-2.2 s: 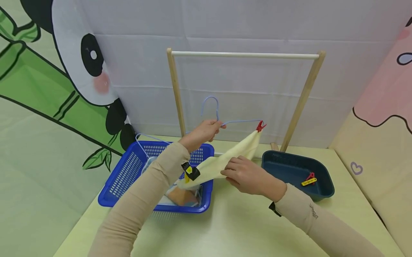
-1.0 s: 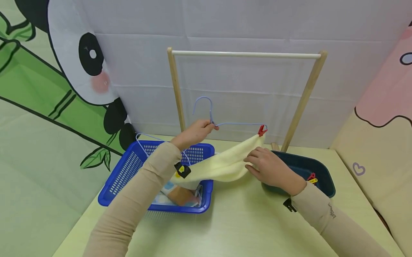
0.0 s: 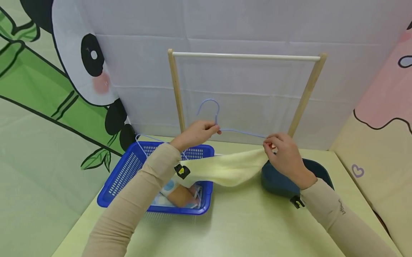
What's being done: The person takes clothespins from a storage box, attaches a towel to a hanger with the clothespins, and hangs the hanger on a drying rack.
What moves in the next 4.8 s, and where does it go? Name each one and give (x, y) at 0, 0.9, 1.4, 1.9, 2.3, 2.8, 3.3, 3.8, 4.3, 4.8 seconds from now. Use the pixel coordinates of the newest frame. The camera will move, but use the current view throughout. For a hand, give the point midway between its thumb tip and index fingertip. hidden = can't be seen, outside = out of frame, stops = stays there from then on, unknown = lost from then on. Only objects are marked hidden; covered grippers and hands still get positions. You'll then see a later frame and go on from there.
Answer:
blue wire hanger: (217, 129) (220, 132) (223, 129) (227, 124) (232, 116) (240, 107) (246, 98) (251, 88) (253, 82) (254, 79)
pale yellow towel: (227, 168) (229, 171) (231, 169) (232, 166) (236, 162) (241, 155) (248, 148) (250, 140) (251, 133) (250, 134)
red clothespin: (271, 146) hidden hidden hidden hidden hidden hidden (300, 135) (298, 132) (295, 131)
yellow clothespin: hidden hidden hidden (183, 148) (186, 143) (192, 135) hidden hidden hidden hidden
left hand: (215, 130) (216, 135) (214, 133) (211, 130) (209, 123) (210, 115) (216, 103) (220, 94) (223, 87) (224, 83)
right hand: (258, 145) (257, 146) (260, 144) (266, 140) (271, 135) (279, 129) (285, 124) (288, 116) (287, 112) (285, 111)

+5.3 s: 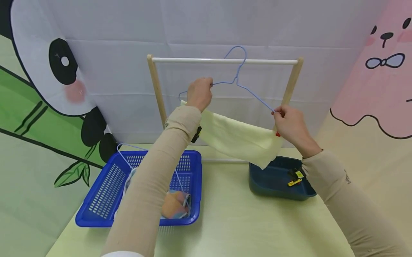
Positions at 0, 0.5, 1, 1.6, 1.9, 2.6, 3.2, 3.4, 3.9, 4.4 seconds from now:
blue wire hanger: (236, 84) (231, 88) stops
red clothespin: (278, 133) (275, 136) (275, 140) (273, 140) (271, 139) (269, 135) stops
blue wire hanger: (177, 175) (177, 175) (177, 175) (177, 175) (177, 175) (177, 175) (177, 175) (177, 175) (169, 156) (170, 157)
left hand: (207, 88) (203, 95) (206, 99) (208, 95) (206, 95) (186, 117) (173, 135) (171, 141) (170, 148) (171, 153)
right hand: (267, 113) (263, 116) (263, 120) (262, 122) (260, 124) (262, 124) (278, 131) (280, 135) (282, 149) (284, 164)

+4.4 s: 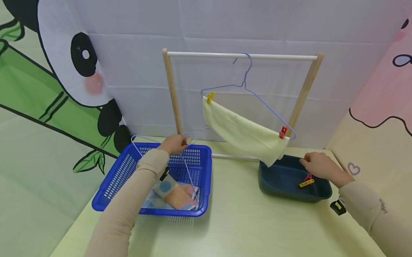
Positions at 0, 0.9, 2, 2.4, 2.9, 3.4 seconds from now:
blue wire hanger: (180, 149) (180, 149) (171, 139) (165, 130) (157, 120) (152, 115)
polka-dot patterned towel: (171, 192) (171, 192) (168, 190) (166, 187) (163, 182) (160, 178)
left hand: (182, 147) (178, 152) (171, 135) (168, 125) (161, 115) (160, 108)
right hand: (295, 164) (298, 177) (296, 184) (295, 185) stops

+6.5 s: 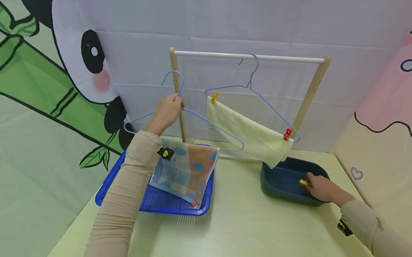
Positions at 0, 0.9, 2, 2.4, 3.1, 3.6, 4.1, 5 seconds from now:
yellow clothespin: (305, 183) (300, 187) (289, 181) (282, 179) (271, 176) (263, 169) (254, 168) (240, 155)
right hand: (299, 184) (293, 188) (282, 181) (276, 181) (265, 178) (257, 173) (248, 168) (233, 156)

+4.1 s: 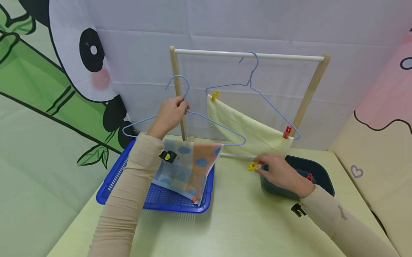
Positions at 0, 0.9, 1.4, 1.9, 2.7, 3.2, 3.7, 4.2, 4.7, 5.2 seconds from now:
yellow clothespin: (254, 167) (240, 155) (234, 152) (231, 150) (224, 145) (222, 144) (220, 144) (220, 143) stops
right hand: (248, 167) (233, 156) (230, 152) (227, 150) (221, 146) (218, 145) (216, 145) (215, 143) (214, 141) (222, 146)

